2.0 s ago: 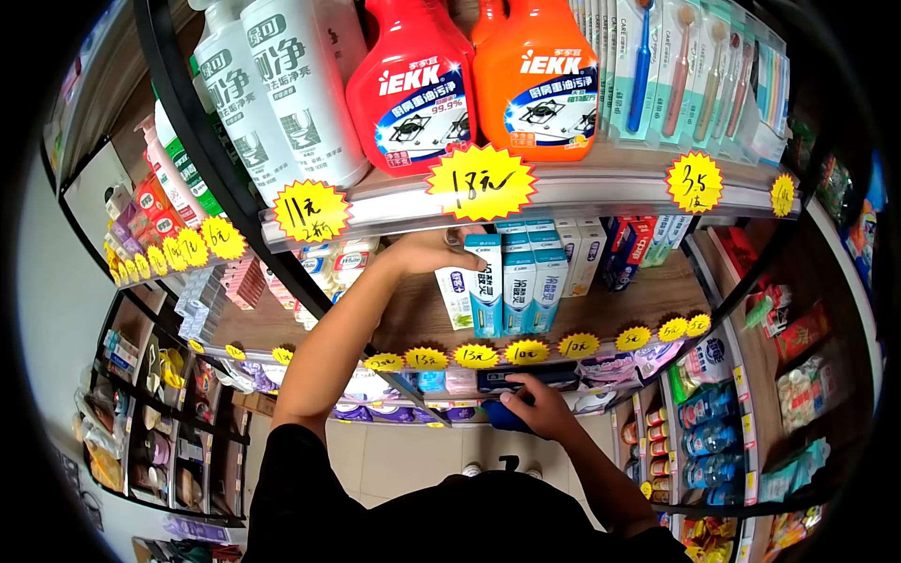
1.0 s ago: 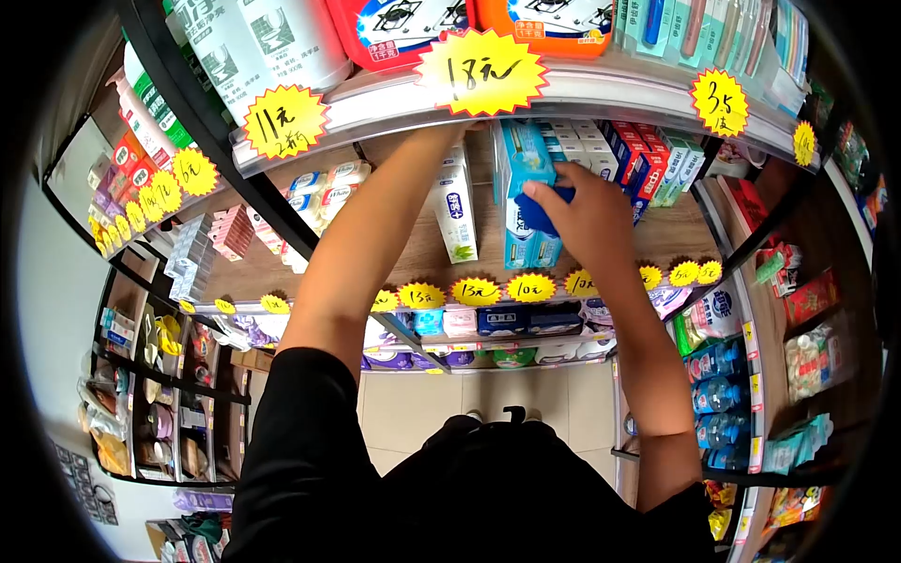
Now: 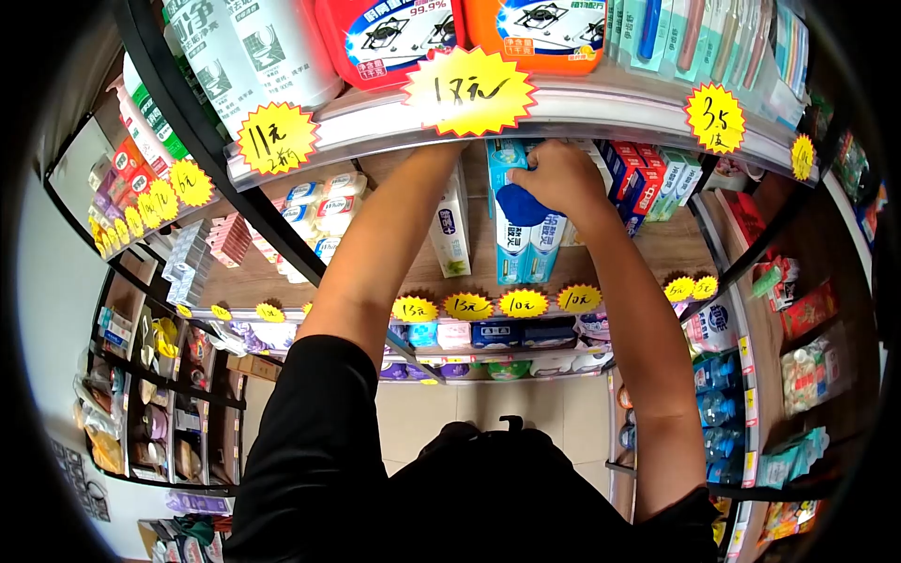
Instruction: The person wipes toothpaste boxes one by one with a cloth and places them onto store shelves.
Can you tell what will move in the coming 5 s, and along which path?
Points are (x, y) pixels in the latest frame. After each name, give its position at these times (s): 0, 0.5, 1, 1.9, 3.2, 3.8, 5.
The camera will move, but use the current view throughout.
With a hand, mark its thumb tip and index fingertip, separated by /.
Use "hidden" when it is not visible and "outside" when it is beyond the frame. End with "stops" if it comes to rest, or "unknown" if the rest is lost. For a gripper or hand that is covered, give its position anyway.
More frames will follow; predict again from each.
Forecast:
blue cloth: (522, 205) (527, 203) (564, 241) (571, 321) (206, 475) (162, 388) (138, 337)
left hand: (496, 82)/(501, 87) (496, 82)/(501, 87) (504, 82)/(506, 87) (477, 121)/(471, 123) (191, 481)/(198, 476) (137, 407)/(143, 403) (106, 309)/(117, 312)
right hand: (514, 177)/(536, 168) (513, 174)/(539, 165) (561, 203)/(568, 204) (572, 278)/(567, 283) (203, 470)/(212, 475) (157, 382)/(162, 387) (134, 331)/(138, 336)

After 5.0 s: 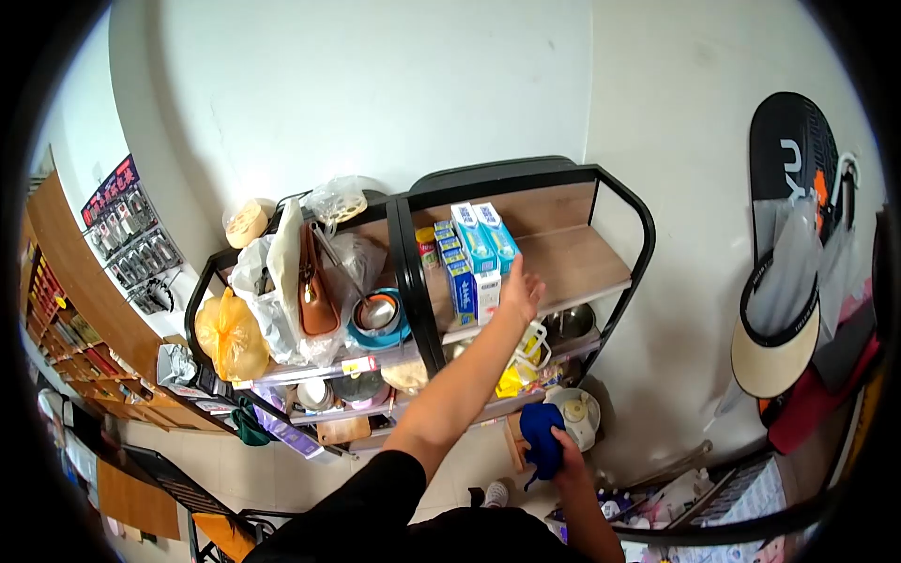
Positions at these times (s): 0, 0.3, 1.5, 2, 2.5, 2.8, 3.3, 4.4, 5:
blue cloth: (542, 436) (542, 412) (498, 380) (481, 317) (397, 398) (371, 474) (399, 530) outside outside
blue and white toothpaste box: (497, 235) (498, 235) (510, 323) (470, 378) (422, 401) (405, 409) (446, 463) outside outside
left hand: (518, 254)/(519, 269) (509, 246)/(514, 261) (482, 355)/(500, 349) (442, 398)/(465, 384) (387, 423)/(415, 412) (374, 433)/(407, 424) (411, 478)/(445, 485) outside outside
right hand: (553, 430)/(538, 420) (551, 402)/(536, 396) (493, 406)/(494, 383) (479, 336)/(483, 320) (397, 419)/(395, 404) (372, 494)/(367, 483) (400, 549)/(391, 541) outside outside

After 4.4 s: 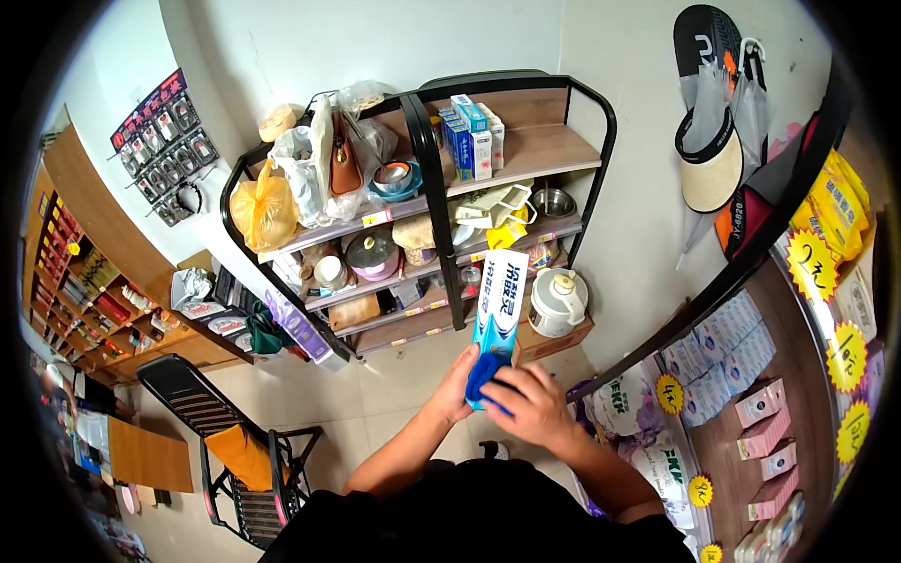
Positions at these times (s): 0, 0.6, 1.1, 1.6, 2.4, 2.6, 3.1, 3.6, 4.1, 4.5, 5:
blue cloth: (487, 379) (404, 466) (432, 489) (553, 558) outside outside outside outside hidden hidden hidden
blue and white toothpaste box: (497, 321) (419, 386) (470, 455) (537, 528) outside outside outside outside outside hidden hidden
left hand: (473, 345)/(499, 345) (398, 414)/(443, 403) (439, 444)/(476, 468) (515, 514)/(543, 535) outside outside outside outside unknown
right hand: (489, 401)/(485, 387) (404, 485)/(397, 476) (428, 508)/(424, 503) outside outside outside outside outside unknown

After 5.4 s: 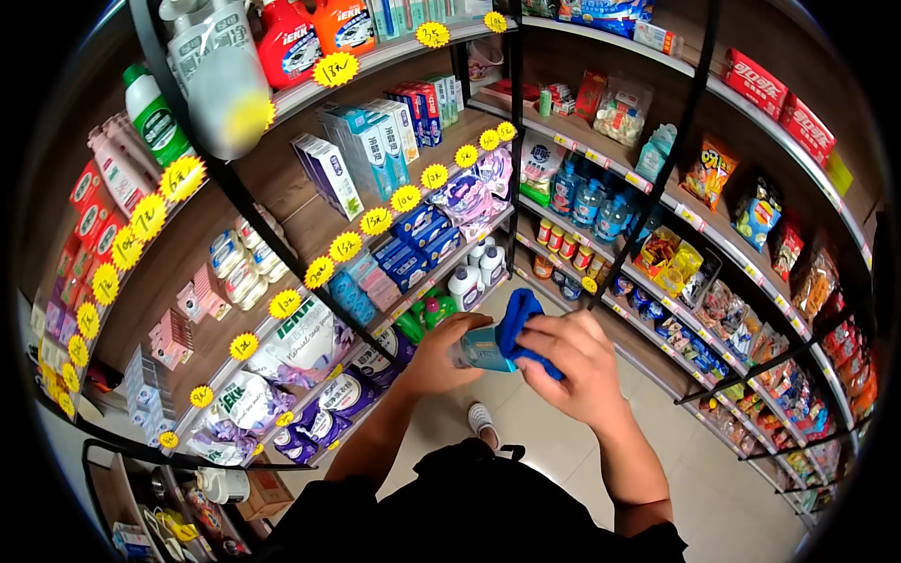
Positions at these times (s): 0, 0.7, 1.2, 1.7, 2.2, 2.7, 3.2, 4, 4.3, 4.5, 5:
blue cloth: (524, 329) (533, 236) (551, 189) (532, 166) (442, 114) (411, 119) (401, 119) (409, 105) (434, 172) (420, 240) (368, 432)
blue and white toothpaste box: (486, 349) (471, 225) (495, 159) (471, 134) (408, 90) (377, 105) (369, 110) (371, 105) (371, 105) (371, 105) hidden
left hand: (479, 367)/(487, 321) (477, 221)/(460, 190) (490, 160)/(482, 148) (472, 147)/(474, 120) (362, 119)/(342, 115) (355, 117)/(339, 121) (353, 114)/(338, 117) (354, 113)/(332, 122) (390, 177)/(377, 178) (400, 236)/(394, 240) (349, 433)/(351, 437)
right hand: (526, 361)/(525, 341) (527, 234)/(526, 203) (541, 180)/(523, 160) (511, 140)/(489, 148) (426, 88)/(419, 98) (385, 101)/(387, 110) (371, 105)/(377, 114) (387, 86)/(385, 101) (412, 151)/(413, 168) (400, 226)/(400, 238) (362, 434)/(360, 436)

